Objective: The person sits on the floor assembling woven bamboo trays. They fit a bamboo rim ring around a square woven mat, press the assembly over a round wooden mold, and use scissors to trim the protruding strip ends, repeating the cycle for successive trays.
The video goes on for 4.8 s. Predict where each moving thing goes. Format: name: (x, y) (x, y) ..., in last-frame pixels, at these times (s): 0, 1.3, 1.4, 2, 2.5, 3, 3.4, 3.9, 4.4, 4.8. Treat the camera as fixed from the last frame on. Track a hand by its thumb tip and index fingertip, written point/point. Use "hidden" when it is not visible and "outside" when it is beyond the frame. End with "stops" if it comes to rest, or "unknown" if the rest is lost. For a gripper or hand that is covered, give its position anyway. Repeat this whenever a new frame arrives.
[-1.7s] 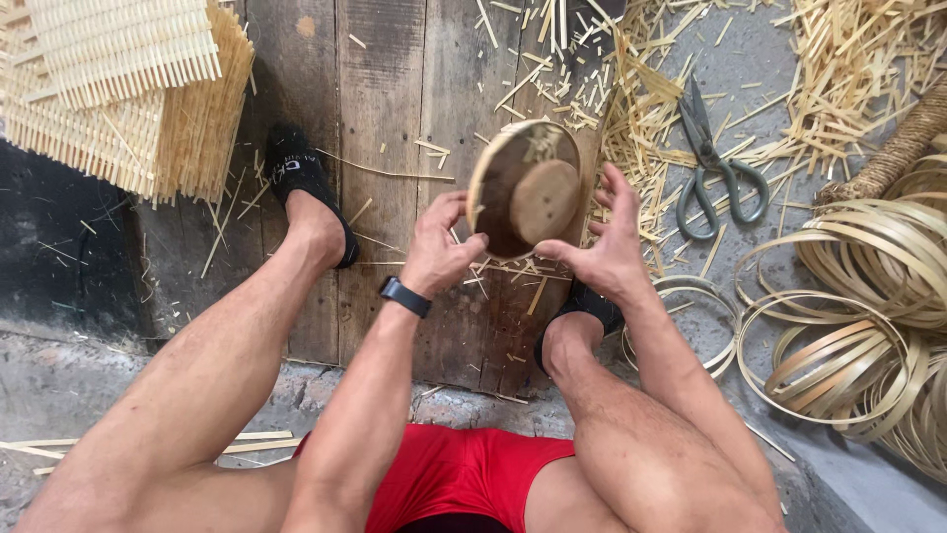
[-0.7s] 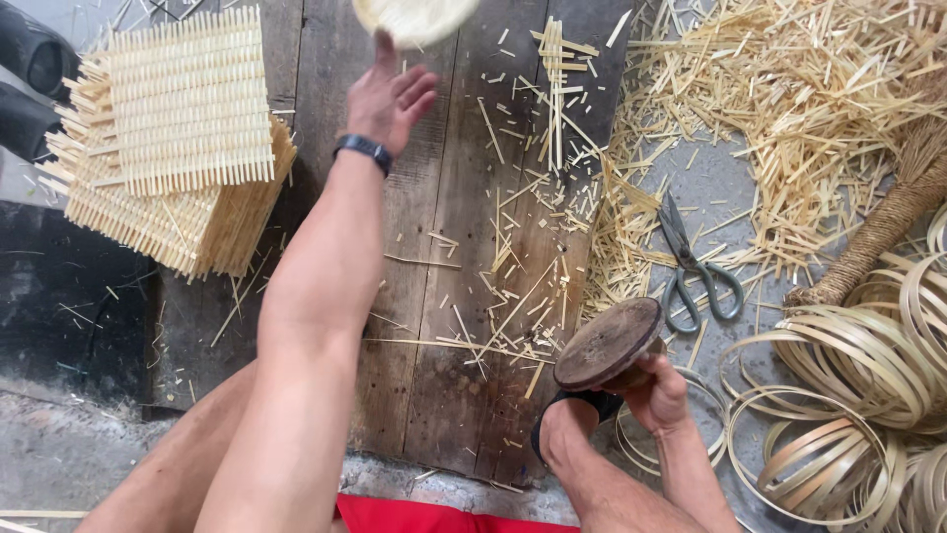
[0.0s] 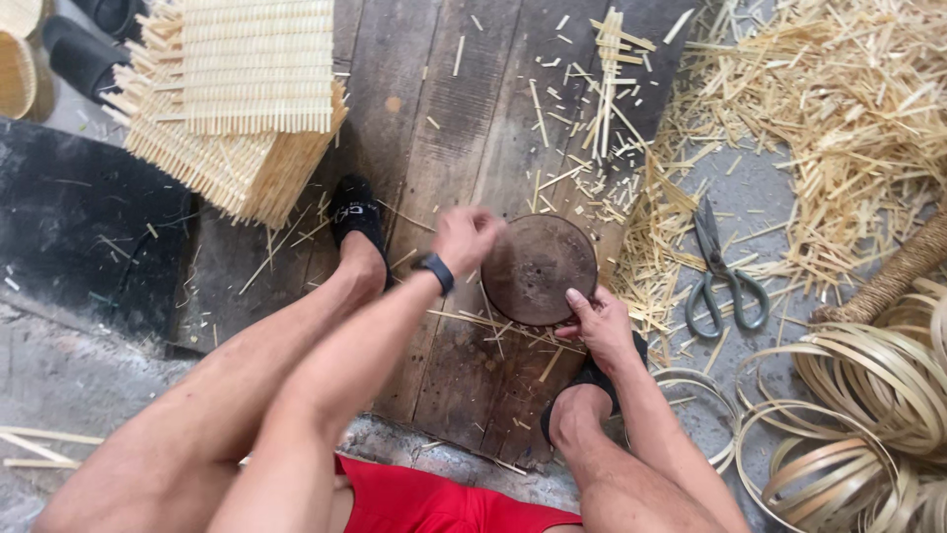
square woven bamboo mat: (259, 59) (538, 265) (534, 266) (546, 275) stops
bamboo rim ring: (684, 420) (684, 420) (684, 420) (734, 410) (763, 368) (644, 373) (594, 286) (561, 280) (560, 314) (545, 265)
left hand: (500, 224)/(493, 219) (472, 262)/(469, 247) (470, 263)/(466, 249) (434, 209)/(411, 175) (616, 265)/(649, 272) (550, 207)/(545, 248) (526, 192)/(561, 205) (471, 175)/(503, 202) (500, 204)/(492, 236) (492, 229)/(490, 213)
right hand: (572, 290)/(564, 288) (581, 294)/(592, 283) (608, 306)/(621, 296) (802, 397)/(791, 402) (858, 335)/(850, 317) (737, 274)/(704, 315) (651, 300)/(650, 251) (697, 243)/(641, 241) (668, 235)/(640, 276) (605, 261)/(612, 252)

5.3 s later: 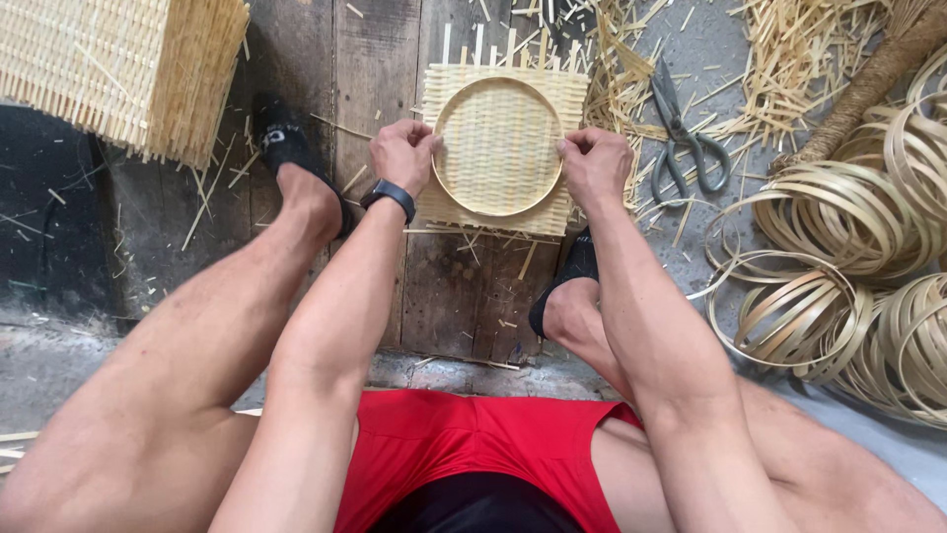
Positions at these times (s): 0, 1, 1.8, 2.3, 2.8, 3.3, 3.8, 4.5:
square woven bamboo mat: (500, 148) (500, 148) (510, 122) (500, 152) (536, 123) (534, 119) (527, 123) (543, 137)
bamboo rim ring: (499, 147) (501, 151) (504, 136) (500, 158) (536, 123) (526, 146) (524, 142) (539, 147)
large metal scissors: (681, 138) (681, 138) (681, 138) (681, 138) (681, 138) (681, 138) (668, 169) (623, 187)
left hand: (436, 138)/(430, 134) (444, 146)/(432, 144) (506, 89)/(507, 87) (501, 96)/(500, 108) (516, 156)/(522, 134) (540, 191)/(526, 121) (550, 182)/(547, 124) (563, 186)/(529, 121)
right hand: (562, 146)/(568, 142) (559, 151)/(570, 142) (477, 212)/(469, 154) (538, 94)/(531, 118) (758, 166)/(766, 170) (644, 223)/(651, 222) (654, 204)/(654, 201) (620, 209)/(642, 212)

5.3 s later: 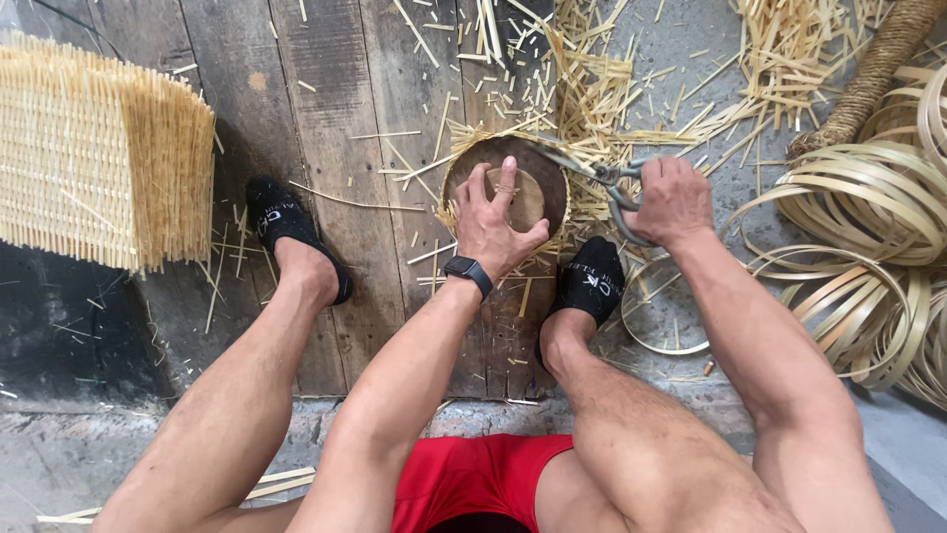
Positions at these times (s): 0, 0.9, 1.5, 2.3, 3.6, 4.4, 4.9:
round wooden mold: (507, 190) (502, 190) (505, 208) (497, 191) (499, 201) (496, 213) (500, 215)
square woven bamboo mat: (505, 187) (497, 184) (499, 197) (494, 188) (499, 201) (495, 215) (499, 218)
bamboo rim ring: (506, 192) (500, 193) (503, 211) (496, 194) (499, 204) (495, 215) (499, 219)
large metal scissors: (604, 178) (591, 166) (579, 169) (586, 161) (585, 173) (619, 168) (614, 163)
left hand: (541, 226)/(513, 157) (536, 236)/(522, 166) (504, 256)/(542, 201) (526, 217)/(468, 157) (525, 249)/(537, 183) (498, 265)/(538, 213) (496, 269)/(544, 230)
right hand: (614, 191)/(645, 176) (612, 185)/(640, 167) (617, 176)/(629, 171) (604, 181)/(637, 165) (616, 179)/(630, 165) (648, 172)/(660, 179) (634, 173)/(654, 182)

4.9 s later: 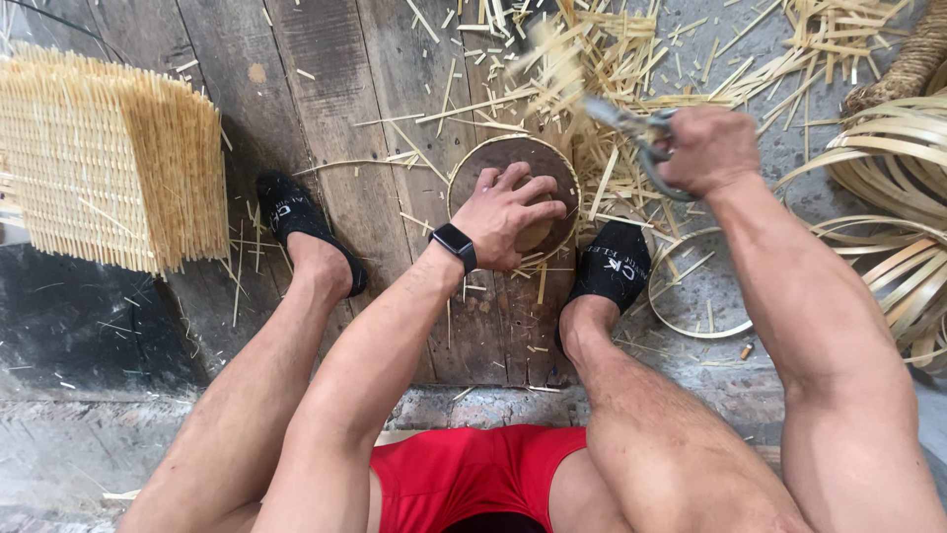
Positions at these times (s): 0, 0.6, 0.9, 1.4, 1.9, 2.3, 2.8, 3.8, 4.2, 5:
round wooden mold: (515, 195) (526, 210) (527, 212) (523, 207) (520, 176) (514, 172) (537, 189) (535, 173) (478, 160) (480, 215)
square woven bamboo mat: (513, 198) (525, 211) (526, 210) (523, 207) (520, 179) (511, 173) (530, 176) hidden hidden hidden
bamboo rim ring: (513, 200) (525, 209) (526, 209) (523, 207) (520, 179) (511, 173) (530, 176) hidden hidden hidden
large metal scissors: (639, 130) (753, 68) stops
square woven bamboo mat: (77, 163) (77, 163) (77, 163) (77, 163) (77, 163) (77, 163) (77, 163) (77, 163) (77, 163) (405, 105)
left hand: (513, 252)/(563, 209) (516, 133)/(506, 139) (519, 142)/(507, 139) (467, 201)/(462, 191) (488, 220)/(490, 211) (481, 221)/(476, 206) (499, 174)/(513, 157) (491, 160)/(492, 154) (342, 123)/(318, 104) (418, 197)/(440, 172)
right hand: (664, 140)/(687, 148) (569, 188)/(574, 186) (574, 184)/(580, 183) (574, 207)/(578, 200) (566, 210)/(572, 219) (569, 197)/(573, 201) (539, 226)/(555, 184) (598, 166)/(554, 160) (546, 177)/(540, 168) (579, 148)/(559, 127)

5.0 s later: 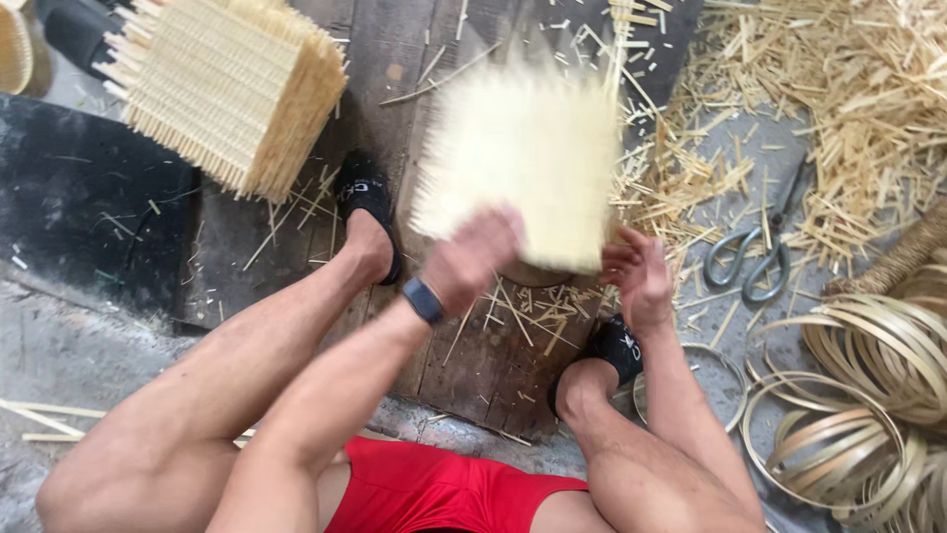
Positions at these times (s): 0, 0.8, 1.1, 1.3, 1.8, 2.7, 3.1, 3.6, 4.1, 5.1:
square woven bamboo mat: (518, 166) (546, 245) stops
bamboo rim ring: (690, 389) (690, 389) (688, 417) (720, 401) (666, 364) (594, 331) (590, 265) (563, 204) (566, 274) (543, 239)
left hand: (488, 238)/(519, 226) (475, 232)/(453, 206) (432, 189)/(400, 166) (500, 190)/(493, 183) (655, 202)/(623, 276) (563, 200)/(541, 223) (501, 158)/(516, 193) (458, 166)/(482, 200) (479, 181)/(501, 201) (489, 214)/(485, 205)
right hand: (630, 252)/(617, 231) (650, 302)/(659, 290) (696, 372)/(703, 365) (746, 356)/(750, 353) (646, 286)/(651, 275) (724, 271)/(703, 317) (749, 232)/(676, 249) (692, 226)/(651, 237) (716, 215)/(651, 229) (605, 247)/(613, 250)

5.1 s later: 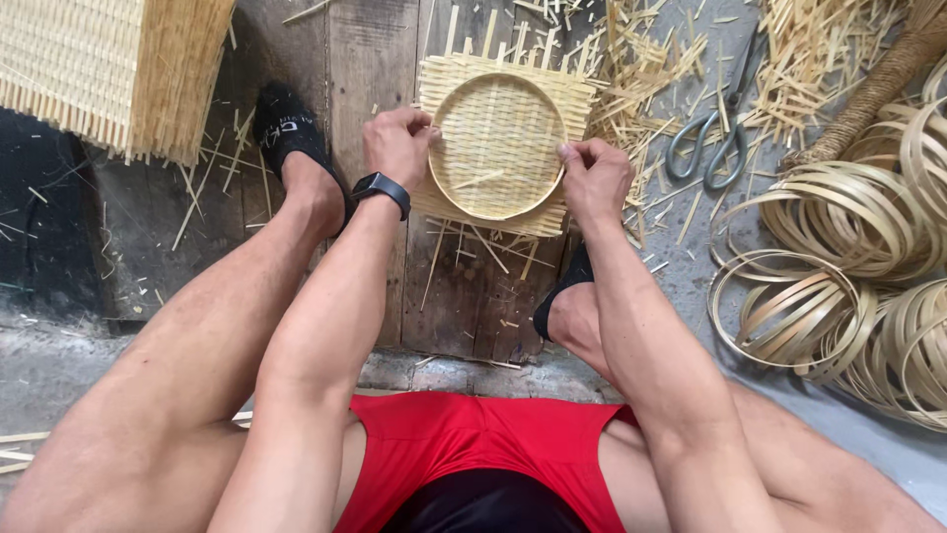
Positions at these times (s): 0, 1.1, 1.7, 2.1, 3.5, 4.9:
large metal scissors: (722, 116) (722, 116) (722, 116) (722, 116) (722, 116) (635, 200)
square woven bamboo mat: (500, 142) (500, 142) (512, 128) (518, 122) (512, 152) (525, 149)
bamboo rim ring: (497, 147) (501, 143) (508, 143) (516, 144) (498, 147) (513, 158)
left hand: (434, 131)/(429, 122) (438, 142)/(430, 137) (473, 98)/(463, 84) (497, 83)/(497, 76) (475, 219)/(492, 195) (531, 196)/(514, 115)
right hand: (563, 148)/(571, 150) (565, 130)/(570, 127) (486, 214)/(493, 132) (470, 208)/(463, 157) (683, 165)/(704, 151) (603, 217)/(634, 221)

